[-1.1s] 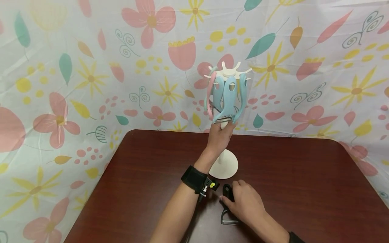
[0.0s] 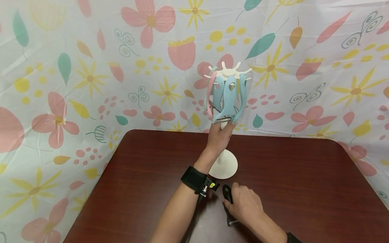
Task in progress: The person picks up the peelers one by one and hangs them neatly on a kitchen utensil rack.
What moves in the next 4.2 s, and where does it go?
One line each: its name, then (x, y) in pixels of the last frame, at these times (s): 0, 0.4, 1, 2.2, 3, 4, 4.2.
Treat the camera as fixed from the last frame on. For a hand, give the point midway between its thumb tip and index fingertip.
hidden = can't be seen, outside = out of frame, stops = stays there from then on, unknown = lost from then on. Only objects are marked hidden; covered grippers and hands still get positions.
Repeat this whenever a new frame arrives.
black peeler: (229, 204) (229, 205) (230, 198) (250, 166) (256, 150) (262, 130) (261, 127)
right hand: (235, 199) (235, 199) (234, 193) (252, 161) (261, 145) (269, 123) (269, 121)

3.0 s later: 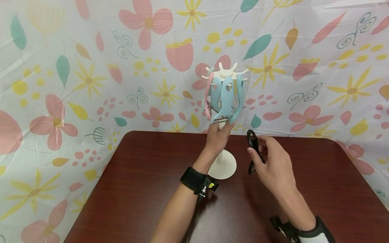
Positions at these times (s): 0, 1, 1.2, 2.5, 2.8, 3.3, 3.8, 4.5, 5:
black peeler: (254, 150) (259, 129) (259, 126) (263, 92) (257, 88) (249, 88) (246, 90) stops
right hand: (259, 144) (266, 122) (266, 120) (269, 84) (261, 79) (253, 80) (251, 82) stops

